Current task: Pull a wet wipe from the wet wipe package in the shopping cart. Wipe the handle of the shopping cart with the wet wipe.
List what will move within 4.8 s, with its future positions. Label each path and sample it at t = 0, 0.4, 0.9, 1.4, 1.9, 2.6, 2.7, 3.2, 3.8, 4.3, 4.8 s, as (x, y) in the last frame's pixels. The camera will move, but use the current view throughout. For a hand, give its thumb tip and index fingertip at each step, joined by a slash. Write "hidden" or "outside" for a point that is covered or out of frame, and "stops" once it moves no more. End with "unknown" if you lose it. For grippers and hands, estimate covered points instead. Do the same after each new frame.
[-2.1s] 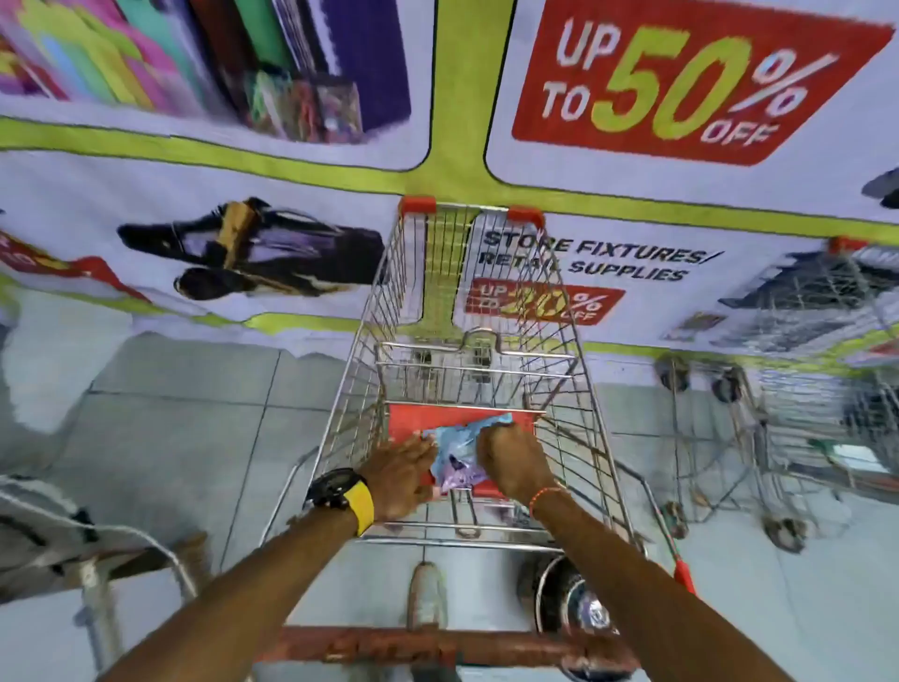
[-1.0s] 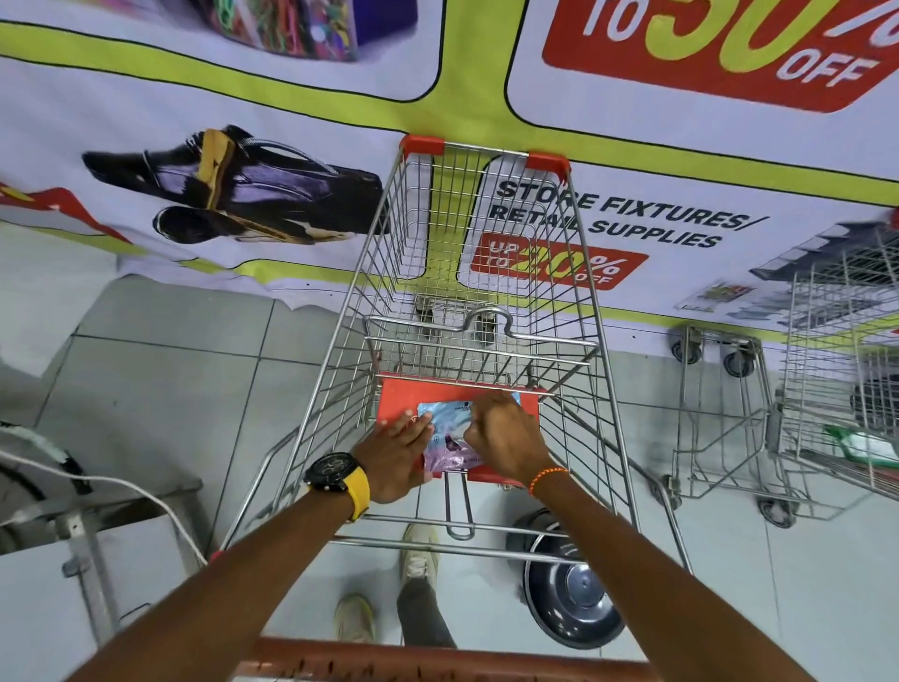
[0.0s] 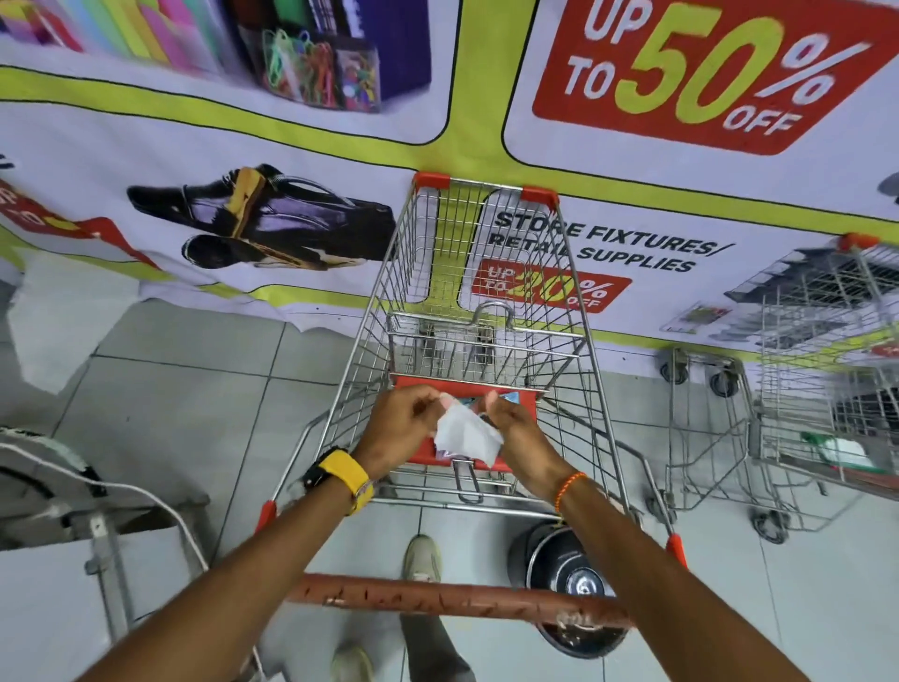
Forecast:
white wet wipe: (466, 433) (435, 468) (406, 609) (451, 622) (432, 645) (422, 613) (439, 610) (392, 601) (525, 616) (452, 609) (393, 607)
left hand: (445, 401)/(446, 413) (393, 450)/(410, 450) (397, 604)/(422, 600) (403, 626)/(422, 616) (321, 598)/(316, 640) (355, 590)/(350, 601) (353, 591)/(352, 600) (286, 524)/(310, 464) (288, 512)/(302, 459) (280, 510)/(299, 462) (291, 521)/(297, 463)
right hand: (482, 396)/(465, 420) (470, 462)/(469, 462) (430, 604)/(410, 579) (491, 608)/(466, 616) (545, 626)/(535, 647) (471, 593)/(464, 568) (412, 601)/(410, 585) (311, 600)/(314, 570) (476, 593)/(477, 573) (393, 595)/(398, 569) (322, 596)/(328, 564)

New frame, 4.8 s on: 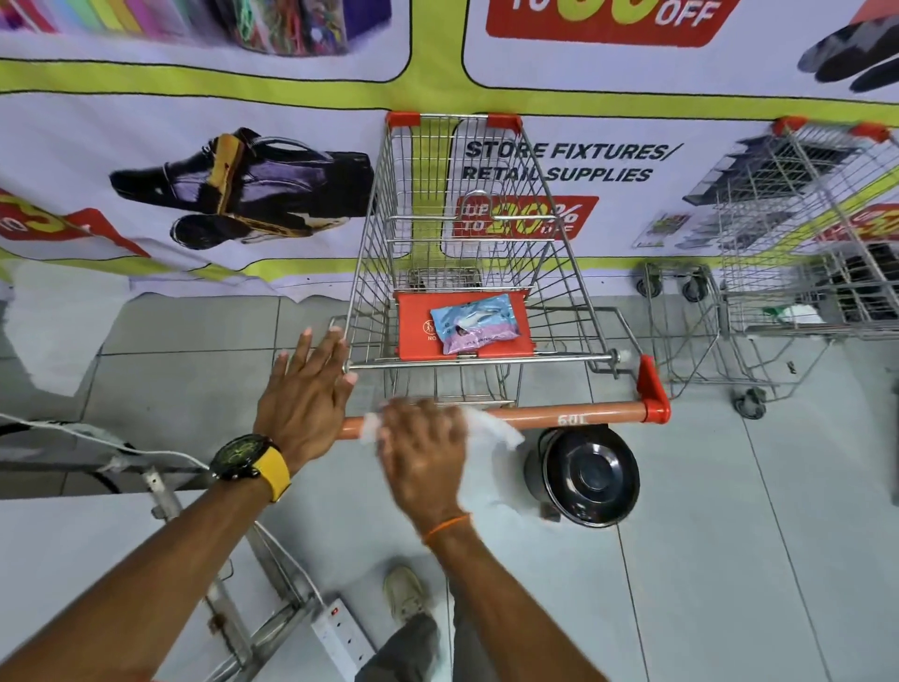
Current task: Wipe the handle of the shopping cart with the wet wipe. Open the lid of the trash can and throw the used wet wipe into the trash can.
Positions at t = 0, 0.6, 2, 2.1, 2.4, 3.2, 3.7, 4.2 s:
white wet wipe: (442, 426) (464, 428) (428, 430) (454, 429) (625, 417) (666, 399) (717, 517) (791, 544)
left hand: (347, 378)/(340, 342) (344, 375)/(336, 338) (343, 378)/(333, 337) (343, 377)/(335, 339) (349, 372)/(340, 336) (531, 381)/(511, 323) (722, 397)/(715, 343) (744, 420)/(735, 377)
right hand: (386, 423)/(384, 405) (417, 420)/(412, 405) (371, 436)/(371, 415) (406, 432)/(404, 412) (587, 402)/(576, 396) (667, 431)/(641, 394) (726, 522)/(734, 527) (812, 562)/(792, 551)

